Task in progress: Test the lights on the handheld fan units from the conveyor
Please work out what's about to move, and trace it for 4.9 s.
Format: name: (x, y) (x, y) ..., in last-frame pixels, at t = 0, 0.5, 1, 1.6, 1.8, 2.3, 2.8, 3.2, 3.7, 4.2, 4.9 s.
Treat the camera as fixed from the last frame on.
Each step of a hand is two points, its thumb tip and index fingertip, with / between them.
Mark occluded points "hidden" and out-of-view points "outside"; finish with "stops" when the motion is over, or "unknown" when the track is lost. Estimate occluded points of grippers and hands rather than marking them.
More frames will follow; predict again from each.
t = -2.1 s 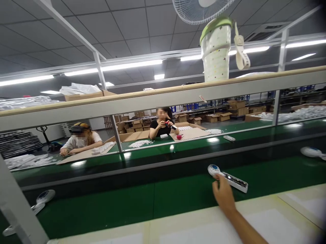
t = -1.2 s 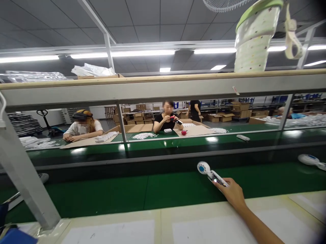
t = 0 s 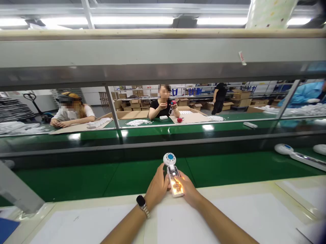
white handheld fan unit: (174, 176) (171, 176) (171, 178) (170, 182) (170, 181) (170, 182) (170, 182) (175, 171) (169, 169) (159, 162) (116, 166)
left hand: (167, 174)/(165, 163) (167, 176)/(169, 163) (161, 178)/(164, 162) (161, 176)/(164, 161) (161, 176)/(164, 161) (160, 176)/(164, 161) (160, 176)/(164, 161) (159, 177)/(161, 160) (172, 183)/(172, 168) (162, 175)/(163, 164) (162, 177)/(167, 166)
right hand: (174, 175)/(171, 170) (172, 175)/(171, 169) (171, 180)/(168, 172) (169, 184)/(165, 175) (168, 184)/(164, 176) (169, 185)/(165, 174) (168, 183)/(165, 174) (172, 180)/(172, 166) (172, 175)/(169, 167) (170, 176)/(168, 173) (170, 176)/(168, 175)

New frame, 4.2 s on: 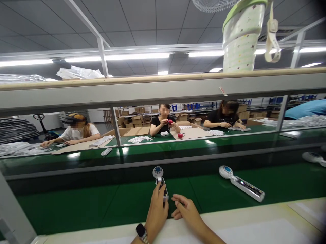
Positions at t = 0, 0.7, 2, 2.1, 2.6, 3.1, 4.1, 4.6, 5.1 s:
white handheld fan unit: (161, 184) (124, 189) stops
white handheld fan unit: (243, 184) (243, 184) (243, 184) (243, 184) (194, 189) (178, 191) (167, 214) (167, 213) (170, 212)
left hand: (165, 199)/(166, 185) (166, 201)/(170, 187) (172, 207)/(178, 204) (172, 207)/(179, 203) (171, 207)/(178, 198) (170, 208)/(178, 194) (162, 203)/(169, 184) (165, 203)/(168, 183) (162, 202)/(168, 182)
right hand: (173, 199)/(172, 196) (173, 200)/(172, 198) (176, 206)/(171, 207) (178, 203)/(173, 204) (190, 195)/(188, 185) (185, 199)/(187, 198) (172, 208)/(169, 209) stops

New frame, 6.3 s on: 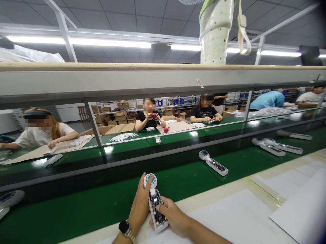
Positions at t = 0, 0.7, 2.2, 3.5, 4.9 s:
white handheld fan unit: (156, 203) (156, 200) (130, 188) (67, 207) (67, 207)
white handheld fan unit: (214, 163) (214, 163) (181, 174) (159, 204) (159, 204)
left hand: (148, 195)/(152, 176) (147, 194)/(151, 176) (156, 195)/(161, 186) (151, 192)/(148, 176) (151, 192)/(149, 175)
right hand: (156, 204)/(154, 204) (156, 202)/(154, 200) (187, 175)/(190, 170) (160, 201)/(156, 198) (157, 202)/(155, 202)

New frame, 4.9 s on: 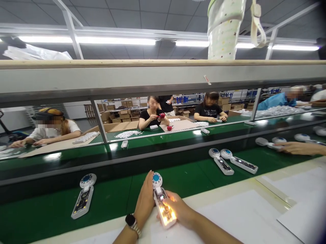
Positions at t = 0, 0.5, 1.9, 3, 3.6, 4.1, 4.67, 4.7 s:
white handheld fan unit: (163, 200) (161, 202) (162, 200) (149, 174) (130, 183) stops
white handheld fan unit: (221, 162) (221, 162) (221, 162) (221, 162) (221, 162) (156, 177) (148, 177) (147, 177)
white handheld fan unit: (240, 161) (240, 161) (240, 161) (240, 161) (240, 161) (175, 177) (176, 171) (177, 172)
left hand: (155, 188)/(152, 172) (155, 189)/(153, 172) (153, 192)/(158, 173) (159, 186)/(162, 176) (158, 186)/(162, 180) (156, 183)/(150, 176) (151, 183)/(138, 176) (150, 182)/(136, 176)
right hand: (161, 198)/(159, 198) (162, 204)/(159, 199) (161, 205)/(158, 198) (166, 192)/(161, 192) (168, 189)/(166, 188) (178, 181)/(180, 179) (178, 175)/(176, 178) (177, 176)/(176, 179)

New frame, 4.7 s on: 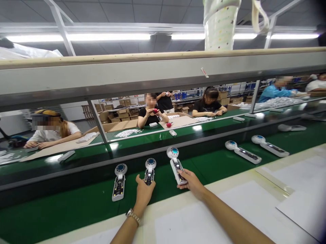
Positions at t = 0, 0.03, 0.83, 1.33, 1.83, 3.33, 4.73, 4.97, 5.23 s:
white handheld fan unit: (149, 174) (148, 174) (153, 187) (157, 187) (158, 186) (159, 186) (141, 202) (138, 189) (130, 192)
white handheld fan unit: (177, 166) (178, 168) (173, 183) (171, 184) (171, 184) (173, 184) (159, 200) (166, 186) (162, 183)
left hand: (152, 179)/(140, 174) (152, 178)/(138, 174) (157, 179)/(156, 177) (161, 187)/(159, 180) (163, 186)/(161, 180) (165, 190)/(162, 180) (144, 173)/(157, 183) (148, 175)/(145, 175) (148, 184)/(144, 173)
right hand: (178, 170)/(177, 173) (178, 171)/(177, 174) (174, 181)/(173, 177) (172, 182)/(172, 178) (172, 183)/(170, 178) (171, 187)/(170, 179) (197, 162)/(187, 173) (186, 169)/(188, 167) unknown

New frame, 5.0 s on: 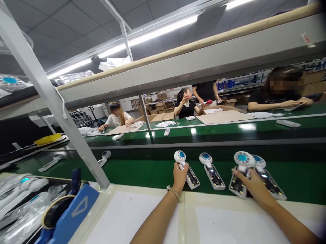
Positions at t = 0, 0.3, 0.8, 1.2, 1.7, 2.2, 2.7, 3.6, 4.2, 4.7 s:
white handheld fan unit: (187, 171) (183, 171) (172, 168) stops
white handheld fan unit: (240, 175) (230, 170) (219, 165) stops
white handheld fan unit: (212, 171) (212, 171) (195, 170) (189, 167) (193, 160) (207, 168) (208, 171) (209, 178) stops
white handheld fan unit: (268, 178) (268, 178) (241, 176) (294, 164) hidden (296, 179) (285, 177) (283, 177) (279, 175) (282, 172)
left hand: (189, 163)/(185, 162) (188, 170)/(185, 160) (199, 176)/(198, 171) (192, 171)/(180, 160) (189, 158)/(189, 155) (204, 170)/(198, 164) unknown

